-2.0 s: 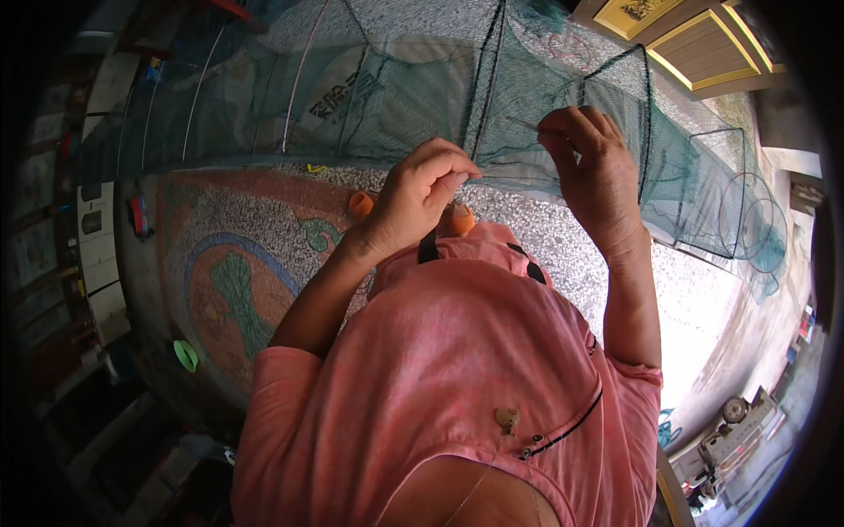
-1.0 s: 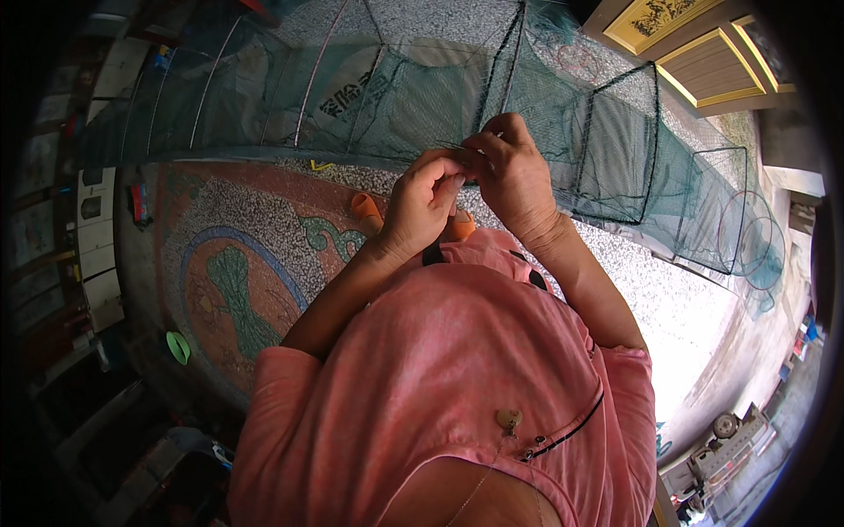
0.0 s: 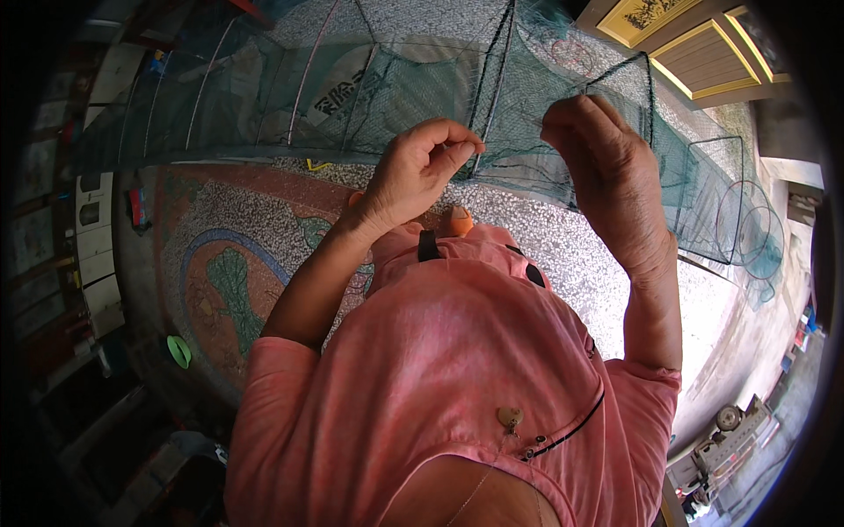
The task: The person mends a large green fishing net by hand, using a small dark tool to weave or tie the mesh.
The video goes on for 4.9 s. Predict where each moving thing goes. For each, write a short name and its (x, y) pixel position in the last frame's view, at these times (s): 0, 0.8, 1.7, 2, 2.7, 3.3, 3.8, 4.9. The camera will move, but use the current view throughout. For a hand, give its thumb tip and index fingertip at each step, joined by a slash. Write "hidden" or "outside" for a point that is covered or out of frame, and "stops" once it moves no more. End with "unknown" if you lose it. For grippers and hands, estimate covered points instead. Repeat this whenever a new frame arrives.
small dark netting needle: hidden (550, 153) (453, 168) (438, 169) (754, 211) (504, 168) (475, 172) (686, 200)
left hand: (473, 153)/(481, 148) (455, 181)/(463, 183) (446, 191)/(449, 187) (431, 191)/(439, 189) (491, 177)/(505, 158) (446, 198)/(465, 195) (453, 192)/(460, 188) (491, 209)/(506, 163)
right hand: (547, 143)/(554, 133) (575, 167)/(569, 157) (463, 171)/(468, 160) (457, 172)/(460, 164) unknown

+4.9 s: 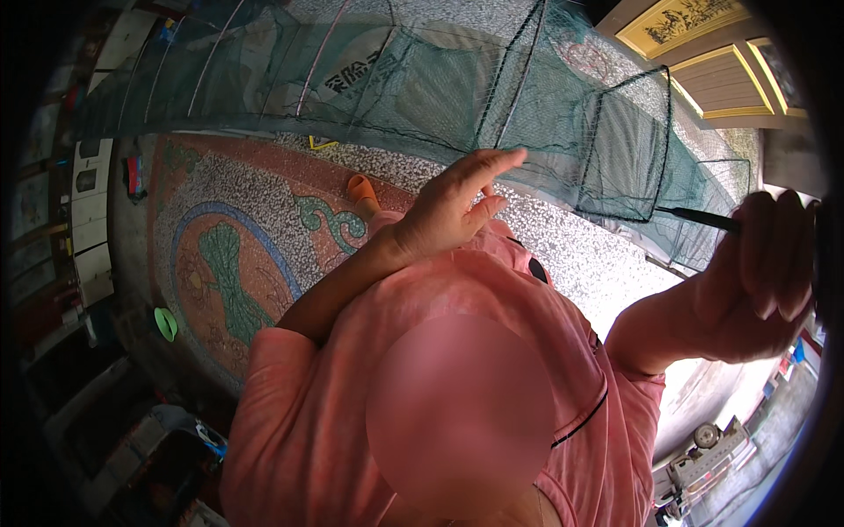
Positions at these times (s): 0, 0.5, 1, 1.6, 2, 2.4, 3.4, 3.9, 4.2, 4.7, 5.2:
small dark netting needle: (707, 219) (565, 98) (496, 161) (495, 159) (493, 156) (492, 158) (490, 159) (480, 137) (618, 93) (675, 103) hidden
long green fishing net trap: (454, 87) (450, 91) (450, 91) (439, 92) (422, 94) (440, 95) (446, 91) (449, 71) (448, 79) (440, 79) (432, 49)
left hand: (501, 203)/(522, 158) (476, 211)/(499, 199) (474, 196)/(487, 186) (477, 208)/(480, 198) (493, 199)/(484, 155) (483, 172)/(490, 170) (472, 137)/(469, 138) (452, 116)/(452, 121) (442, 112)/(449, 113) (445, 164)/(448, 166) (443, 121)/(451, 122)

